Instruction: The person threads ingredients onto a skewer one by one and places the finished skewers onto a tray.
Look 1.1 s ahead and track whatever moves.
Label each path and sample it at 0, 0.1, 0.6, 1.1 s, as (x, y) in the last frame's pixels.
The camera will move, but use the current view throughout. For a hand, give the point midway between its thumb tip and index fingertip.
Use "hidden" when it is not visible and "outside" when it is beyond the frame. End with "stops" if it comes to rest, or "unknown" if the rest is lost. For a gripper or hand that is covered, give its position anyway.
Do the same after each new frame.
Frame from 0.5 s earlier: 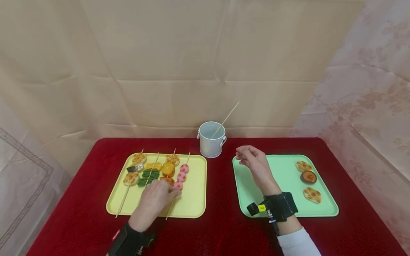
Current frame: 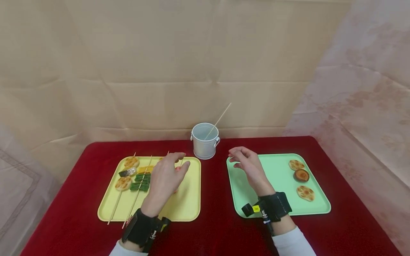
left hand: (188, 160) (191, 158) (196, 161) (189, 159)
right hand: (231, 151) (230, 151) (231, 145) (228, 116)

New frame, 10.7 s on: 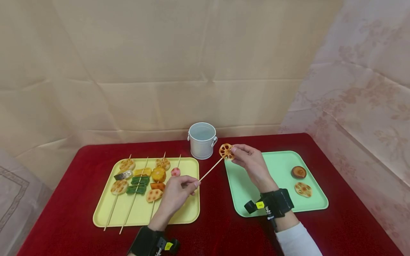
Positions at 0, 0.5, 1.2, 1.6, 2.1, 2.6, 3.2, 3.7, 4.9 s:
wooden skewer: (206, 174) (209, 174) (208, 170) (207, 169) (207, 169) stops
lotus root slice: (226, 151) (220, 159) (209, 169) (205, 173) (203, 174) stops
right hand: (232, 148) (225, 154) (213, 163) (208, 167) (209, 165) (230, 154) (269, 150) (293, 158) (295, 165)

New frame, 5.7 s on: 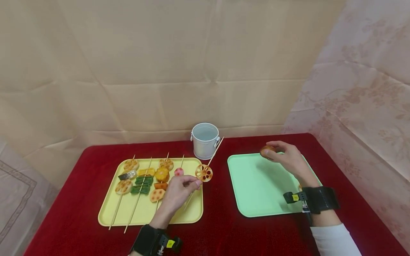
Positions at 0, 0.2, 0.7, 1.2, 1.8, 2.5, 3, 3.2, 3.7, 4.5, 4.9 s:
wooden skewer: (207, 167) (208, 167) (210, 171) (215, 177) (214, 176) (213, 174) (212, 171) (211, 171) (211, 170) (210, 168) (203, 162)
lotus root slice: (204, 173) (204, 174) (207, 177) (211, 182) (211, 181) (210, 179) (209, 177) (208, 176) (208, 176) (207, 173) (199, 169)
brown mushroom cap: (268, 151) (260, 148) (244, 143) (240, 145) (236, 146) (229, 151) (220, 158) (216, 160) (215, 161) (215, 159) (207, 155)
left hand: (201, 183) (202, 183) (205, 186) (208, 190) (208, 190) (207, 188) (207, 186) (206, 185) (206, 185) (204, 183) (197, 180)
right hand: (266, 148) (257, 145) (244, 140) (242, 142) (238, 143) (231, 147) (222, 155) (219, 158) (217, 160) (222, 156) (242, 148)

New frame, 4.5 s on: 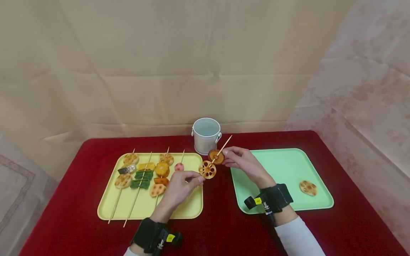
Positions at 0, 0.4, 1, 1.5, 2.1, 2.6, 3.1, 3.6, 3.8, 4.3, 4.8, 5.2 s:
wooden skewer: (211, 164) (204, 159) (204, 159) (203, 159) (203, 159) (204, 159) (203, 161) (205, 165) (207, 167) (212, 172) (215, 176) (215, 176)
lotus root slice: (207, 170) (199, 166) (199, 166) (199, 166) (199, 166) (199, 166) (199, 167) (200, 171) (203, 174) (207, 178) (210, 182) (210, 183)
brown mushroom cap: (216, 156) (208, 152) (207, 153) (207, 153) (207, 154) (207, 153) (208, 154) (209, 158) (212, 161) (217, 166) (221, 170) (222, 171)
lotus root slice: (308, 188) (308, 188) (308, 188) (308, 188) (309, 185) (307, 185) (296, 178) (270, 163) (263, 156) (250, 150) (246, 149) (244, 150)
left hand: (204, 179) (197, 177) (197, 176) (197, 177) (197, 176) (197, 176) (197, 177) (198, 182) (200, 183) (204, 187) (206, 189) (206, 190)
right hand: (223, 152) (243, 145) (282, 156) (301, 179) (301, 183) (300, 185) (289, 176) (264, 158) (256, 151) (248, 144) (246, 143) (244, 144)

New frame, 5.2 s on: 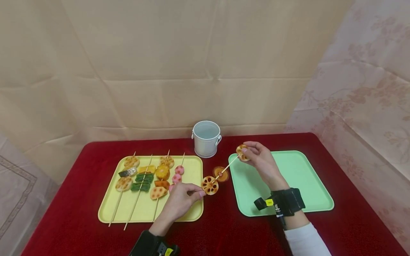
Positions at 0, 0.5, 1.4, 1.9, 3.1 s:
wooden skewer: (215, 179) (215, 179) (210, 173) (209, 171) (197, 171)
lotus root slice: (209, 186) (209, 185) (205, 177) (203, 177) (193, 180)
brown mushroom cap: (221, 174) (221, 175) (217, 167) (214, 166) (201, 166)
lotus root slice: (243, 153) (243, 152) (228, 158) (222, 155) (206, 152)
left hand: (206, 193) (205, 192) (200, 183) (198, 185) (190, 189)
right hand: (243, 146) (241, 147) (230, 153) (228, 155) (226, 155)

